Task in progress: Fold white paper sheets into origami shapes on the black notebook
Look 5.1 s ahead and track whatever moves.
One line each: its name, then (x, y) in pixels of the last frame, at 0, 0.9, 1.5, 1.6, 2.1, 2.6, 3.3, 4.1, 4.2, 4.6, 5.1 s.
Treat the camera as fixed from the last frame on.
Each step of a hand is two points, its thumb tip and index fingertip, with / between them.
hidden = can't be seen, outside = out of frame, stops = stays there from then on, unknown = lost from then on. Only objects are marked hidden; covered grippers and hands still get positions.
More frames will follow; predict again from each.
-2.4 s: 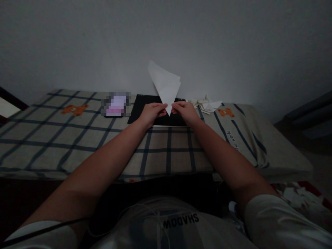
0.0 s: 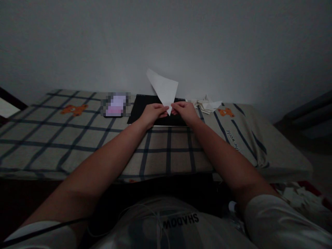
white paper sheet: (165, 89) (167, 94) (166, 92) (166, 91) (165, 92) (167, 94) (167, 95) (165, 96) stops
left hand: (170, 107)/(166, 110) (165, 102)/(162, 105) (162, 100)/(160, 103) (162, 99)/(160, 103) (161, 102)/(161, 104) (160, 102)/(160, 103) (160, 102)/(160, 103) (158, 98)/(159, 101) (157, 97)/(157, 100) (153, 95)/(151, 97) (150, 92)/(147, 95)

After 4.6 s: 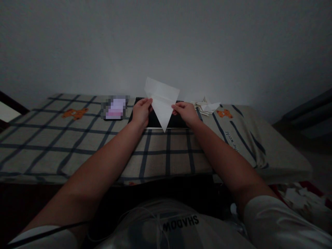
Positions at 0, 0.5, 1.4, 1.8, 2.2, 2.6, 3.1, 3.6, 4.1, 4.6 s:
white paper sheet: (163, 99) (163, 100) (166, 96) (168, 97) (165, 118) (166, 117) (165, 114) (165, 116) (164, 117) (167, 118)
left hand: (152, 98)/(151, 100) (149, 95)/(147, 97) (146, 89)/(143, 92) (152, 99)/(149, 99) (149, 123)/(155, 119) (154, 129)/(157, 125) (157, 117)/(153, 118) (156, 116)/(152, 118) (156, 118)/(155, 116) (162, 124)/(164, 122)
right hand: (170, 105)/(172, 108) (171, 106)/(172, 109) (178, 97)/(179, 99) (182, 97)/(181, 98) (177, 116)/(173, 117) (178, 125)/(170, 119) (171, 116)/(174, 121) (170, 115)/(172, 117) (171, 118)/(170, 116) (172, 117)/(173, 118)

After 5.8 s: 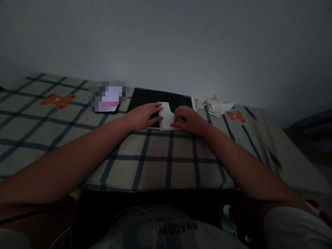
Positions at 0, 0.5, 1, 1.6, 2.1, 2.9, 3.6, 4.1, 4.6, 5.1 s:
right hand: (171, 126)/(174, 123) (170, 128)/(164, 118) (170, 127)/(166, 117) (170, 126)/(166, 115) (169, 126)/(164, 118) (169, 125)/(163, 118) (171, 126)/(164, 119) (172, 126)/(166, 120) stops

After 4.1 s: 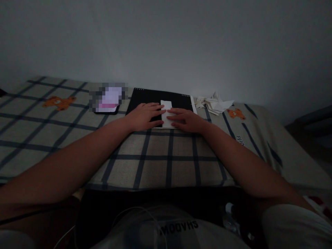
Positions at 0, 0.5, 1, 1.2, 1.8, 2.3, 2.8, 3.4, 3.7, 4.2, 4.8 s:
left hand: (162, 122)/(166, 111) (164, 122)/(164, 114) (164, 122)/(163, 109) (163, 122)/(164, 107) (162, 119)/(161, 106) (161, 109)/(161, 109) (162, 118)/(162, 106) (163, 120)/(165, 107) (165, 123)/(166, 107) (163, 119)/(162, 112) (165, 121)/(161, 111)
right hand: (172, 125)/(166, 119) (173, 125)/(165, 121) (173, 126)/(166, 121) (173, 126)/(165, 121) (173, 125)/(165, 121) (174, 125)/(165, 121) (173, 125)/(165, 121) (172, 122)/(165, 117) (172, 123)/(164, 118) (173, 118)/(170, 118) (172, 122)/(164, 122)

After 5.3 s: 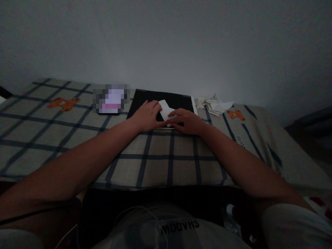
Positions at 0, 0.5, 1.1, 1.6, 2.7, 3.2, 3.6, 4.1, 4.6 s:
left hand: (169, 122)/(162, 112) (164, 117)/(160, 111) (162, 112)/(159, 113) (162, 112)/(157, 114) (160, 112)/(156, 110) (166, 119)/(157, 108) (166, 119)/(159, 108) (166, 119)/(168, 111) (166, 119)/(168, 111)
right hand: (171, 124)/(166, 123) (172, 124)/(166, 123) (172, 124)/(166, 123) (172, 124)/(168, 123) (173, 124)/(168, 124) (173, 124)/(168, 123) (176, 118)/(170, 110) (175, 119)/(169, 116) (185, 115)/(186, 119)

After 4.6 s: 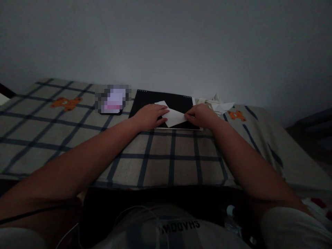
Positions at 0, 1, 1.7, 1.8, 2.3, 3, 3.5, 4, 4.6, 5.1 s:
white paper sheet: (172, 116) (173, 115) (173, 116) (174, 115) (172, 114) (173, 113) (175, 110) stops
left hand: (167, 119)/(169, 112) (167, 119)/(169, 112) (167, 120)/(169, 112) (166, 120)/(169, 112) (166, 120)/(171, 111) (164, 121)/(171, 107) (164, 125)/(172, 106) (164, 123)/(172, 104) (166, 118)/(172, 105) (166, 120)/(173, 108)
right hand: (186, 116)/(187, 120) (183, 113)/(182, 116) (184, 115)/(183, 115) (185, 115)/(187, 116) (174, 120)/(173, 114) (181, 121)/(172, 108) (182, 117)/(176, 113) (176, 116)/(170, 112) (178, 117)/(174, 119) (173, 122)/(169, 123)

